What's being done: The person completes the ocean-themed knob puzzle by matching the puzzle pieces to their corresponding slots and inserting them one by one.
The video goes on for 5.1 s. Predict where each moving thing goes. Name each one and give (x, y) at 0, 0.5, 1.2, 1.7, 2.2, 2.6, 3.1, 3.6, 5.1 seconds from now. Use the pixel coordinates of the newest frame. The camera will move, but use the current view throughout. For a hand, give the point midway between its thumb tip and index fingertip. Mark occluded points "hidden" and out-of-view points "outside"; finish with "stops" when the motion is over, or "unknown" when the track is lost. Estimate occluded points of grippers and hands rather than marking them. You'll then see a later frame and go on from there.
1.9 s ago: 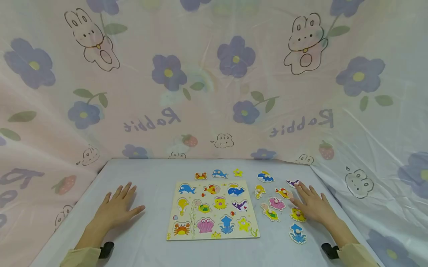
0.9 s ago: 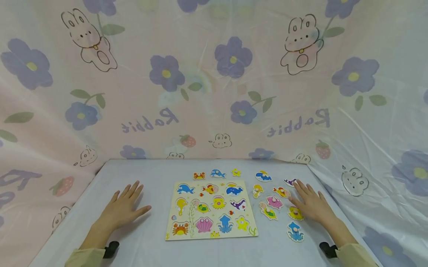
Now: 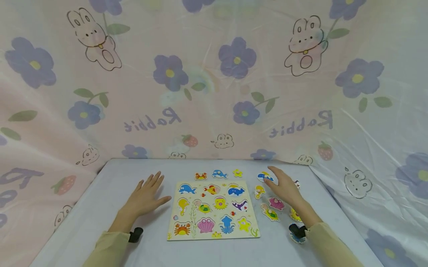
light blue dolphin puzzle piece: (219, 174) (219, 174) (216, 173) (216, 174) (215, 173) (204, 175) (187, 185) (185, 188) (186, 189)
left hand: (167, 187) (178, 187) (182, 192) stops
right hand: (269, 174) (240, 171) (219, 173) (219, 174) (217, 173) (207, 176) (190, 185) (185, 189) (199, 177)

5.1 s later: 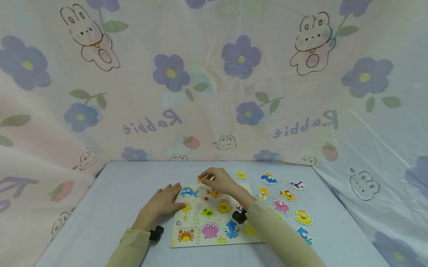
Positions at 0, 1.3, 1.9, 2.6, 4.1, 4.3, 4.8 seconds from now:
yellow and red fish puzzle piece: (288, 195) (288, 195) (288, 195) (287, 195) (237, 187) (226, 191) (215, 193)
right hand: (202, 180) (296, 188) (292, 197) (290, 197) (238, 187) (227, 189) (216, 193)

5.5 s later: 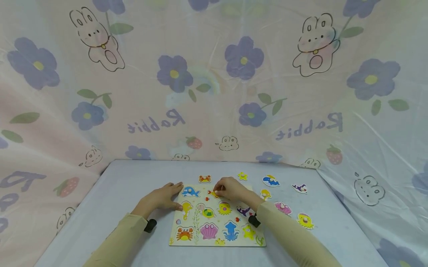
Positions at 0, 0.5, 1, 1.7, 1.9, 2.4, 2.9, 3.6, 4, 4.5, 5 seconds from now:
dark blue whale puzzle piece: (271, 180) (271, 180) (271, 180) (271, 180) (270, 180) (270, 181) (270, 181) (260, 181) (246, 189) (240, 195) (240, 194)
right hand: (216, 193) (232, 183) (265, 184) (281, 182) (277, 180) (273, 181) (273, 180) (262, 182) (249, 189) (241, 195) (241, 195)

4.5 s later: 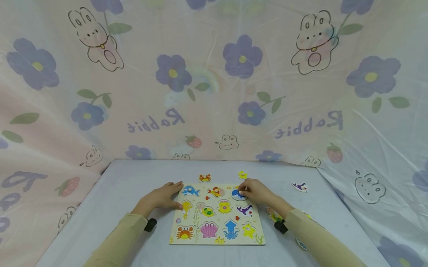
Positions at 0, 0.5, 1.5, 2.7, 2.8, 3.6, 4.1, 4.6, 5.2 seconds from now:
yellow seahorse puzzle piece: hidden hidden hidden (264, 195) (264, 194) (264, 195) (262, 191) (241, 192) (210, 203)
right hand: (241, 194) (241, 194) (244, 194) (268, 197) (268, 197) (265, 196) (264, 192) (242, 192) (209, 203)

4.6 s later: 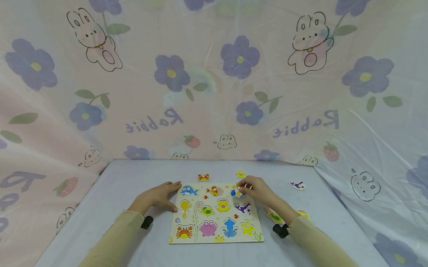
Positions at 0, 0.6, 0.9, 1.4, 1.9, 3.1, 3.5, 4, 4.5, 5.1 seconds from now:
yellow seahorse puzzle piece: (239, 191) (208, 202) (198, 206) (187, 207) stops
right hand: (240, 190) (207, 202) (197, 207) (189, 210) (184, 209) (191, 199) (213, 183) (249, 179) (271, 195) (277, 216)

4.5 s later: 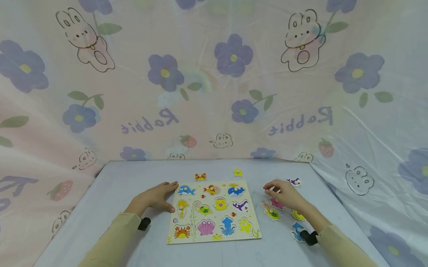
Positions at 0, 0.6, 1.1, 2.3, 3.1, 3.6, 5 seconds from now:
green turtle puzzle piece: (271, 212) (271, 211) (271, 212) (252, 207) (217, 207) (205, 209) (203, 208)
right hand: (267, 192) (273, 214) (272, 214) (252, 205) (217, 208) (205, 210) (209, 199)

